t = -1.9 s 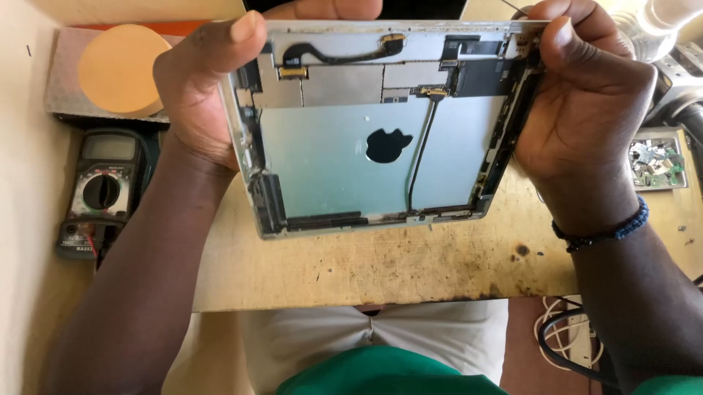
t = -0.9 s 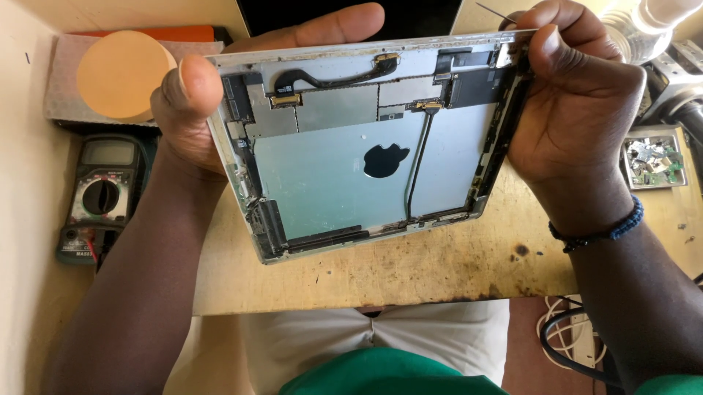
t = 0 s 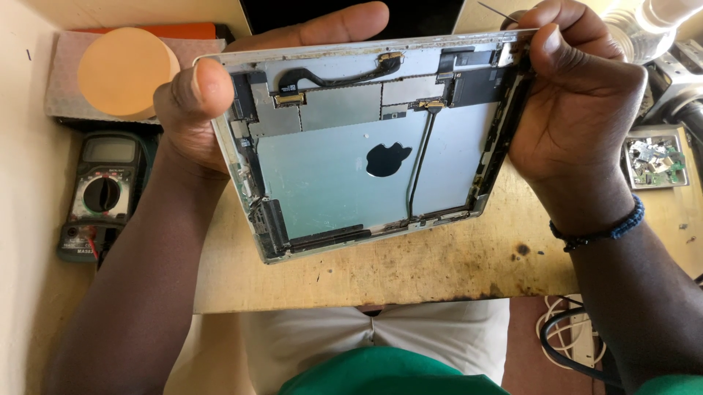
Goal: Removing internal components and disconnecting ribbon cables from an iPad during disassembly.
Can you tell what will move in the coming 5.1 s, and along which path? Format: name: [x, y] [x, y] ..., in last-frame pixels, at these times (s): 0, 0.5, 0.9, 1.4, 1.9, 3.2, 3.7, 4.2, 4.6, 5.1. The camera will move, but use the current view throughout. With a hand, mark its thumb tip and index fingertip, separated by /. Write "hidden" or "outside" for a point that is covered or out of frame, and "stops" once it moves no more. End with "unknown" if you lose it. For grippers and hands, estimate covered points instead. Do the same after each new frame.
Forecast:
opened silver iPad housing: [378, 147] [369, 149] [361, 152] [357, 153] [359, 165] [368, 172] [362, 163] [370, 189] [367, 205] [369, 214]
thin metal needle tool: [501, 13] [475, 25] [455, 35] [432, 45] [415, 61] [420, 71] [452, 27] hidden hidden hidden
left hand: [222, 97]/[305, 56] [266, 64]/[363, 24] [273, 61]/[365, 31] [277, 53]/[362, 35] [284, 53]/[364, 45] [302, 72]/[374, 59] [292, 80]/[344, 53] [300, 125]/[351, 112] [333, 130]/[348, 133] [333, 144]/[353, 138]
right hand: [544, 28]/[535, 24] [545, 16]/[535, 16] [465, 69]/[453, 74] [487, 83]/[456, 90] [432, 85]/[431, 96] [434, 88]/[439, 107] [471, 59]/[457, 61] [468, 98]/[448, 98] [448, 114]/[443, 126] [439, 128]/[430, 139]

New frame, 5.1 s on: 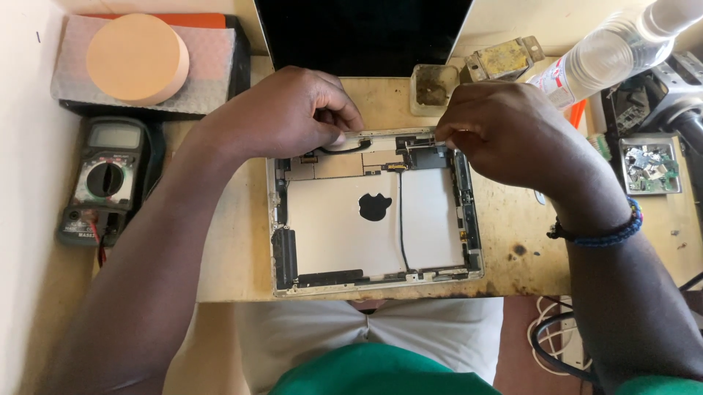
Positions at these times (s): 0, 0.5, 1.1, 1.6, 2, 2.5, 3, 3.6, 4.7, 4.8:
left hand: [342, 138]/[361, 133] [372, 135]/[383, 130] [379, 133]/[386, 134] [401, 140]/[389, 131] [402, 140]/[396, 116] [404, 137]/[393, 132] [407, 138]/[393, 130] [403, 135]/[395, 132] [400, 132]/[398, 129] [400, 128]/[398, 126]
right hand: [446, 126]/[437, 137] [443, 131]/[435, 140] [465, 146]/[436, 138] [466, 145]/[437, 140] [463, 145]/[436, 137] [460, 141]/[437, 140] [456, 140]/[424, 134] [445, 123]/[430, 128] [456, 141]/[425, 137] [454, 139]/[422, 135]

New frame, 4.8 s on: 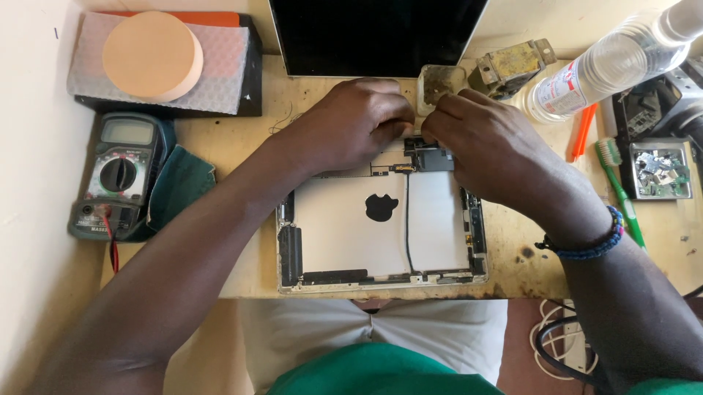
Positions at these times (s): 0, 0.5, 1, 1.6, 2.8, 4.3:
right hand: [463, 140]/[431, 135] [445, 147]/[442, 149] [441, 142]/[430, 137] [446, 153]/[434, 144] [445, 121]/[433, 127] [423, 140]/[416, 142]

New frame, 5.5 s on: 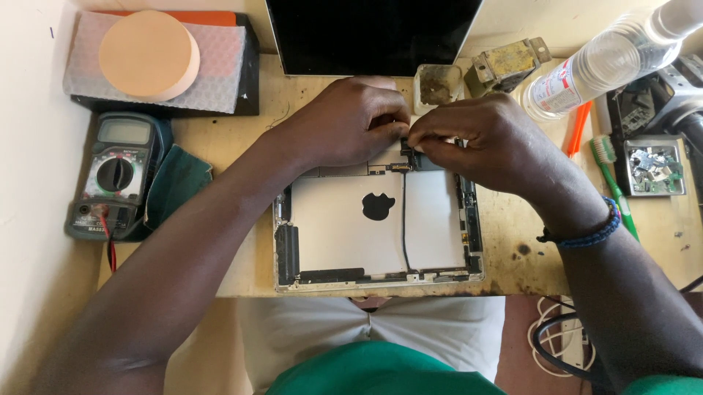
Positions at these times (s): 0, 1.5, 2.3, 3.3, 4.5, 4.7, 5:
right hand: [415, 142]/[411, 140] [414, 144]/[414, 143] [423, 141]/[416, 143] [427, 141]/[418, 144] [461, 136]/[449, 142] [463, 137]/[451, 145] [450, 137]/[441, 142]

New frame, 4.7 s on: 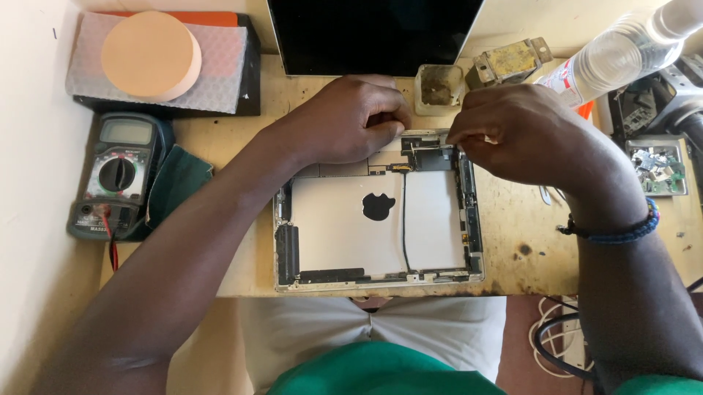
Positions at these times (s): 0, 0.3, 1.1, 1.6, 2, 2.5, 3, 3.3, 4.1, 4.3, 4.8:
left hand: [398, 125]/[410, 128] [398, 126]/[408, 128] [399, 128]/[408, 132] [408, 140]/[404, 137] [402, 137]/[407, 135] [405, 137]/[404, 135] [410, 153]/[409, 130] [411, 144]/[412, 130] [409, 150]/[396, 139] [404, 150]/[399, 148] [399, 150]/[412, 152]
right hand: [464, 137]/[451, 145] [451, 137]/[442, 142] [440, 146]/[437, 145] [440, 136]/[437, 138] [442, 155]/[445, 155] [441, 150]/[442, 150] [448, 139]/[448, 142] [470, 129]/[475, 134] [482, 117]/[480, 111] [482, 122]/[479, 118] [467, 117]/[467, 125]

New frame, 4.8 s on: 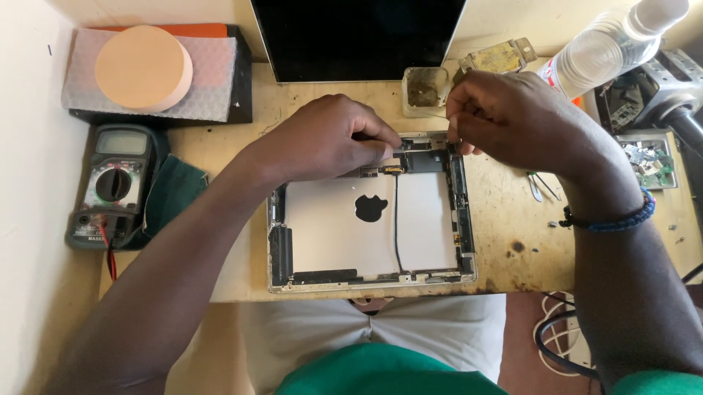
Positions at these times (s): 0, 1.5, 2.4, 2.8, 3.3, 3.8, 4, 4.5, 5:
opened silver iPad housing: [371, 210] [372, 208] [386, 209] [385, 209] [394, 209] stops
thin metal needle tool: [433, 113] [428, 90] [420, 90] [417, 86] [389, 109] [383, 116] hidden hidden hidden
left hand: [385, 150]/[399, 152] [337, 133]/[340, 140] [347, 132]/[349, 133] [334, 143]/[344, 141] [324, 144]/[342, 144] [334, 135]/[351, 133] [325, 106]/[348, 112] [316, 130]/[350, 126] [333, 127]/[353, 135]
right hand: [452, 117]/[452, 125] [460, 98]/[440, 100] [439, 97]/[434, 99] [433, 99]/[429, 104] [407, 120]/[399, 113] [402, 123]/[397, 119] [389, 116]/[381, 117] [392, 126]/[367, 135] [366, 136]/[363, 141]

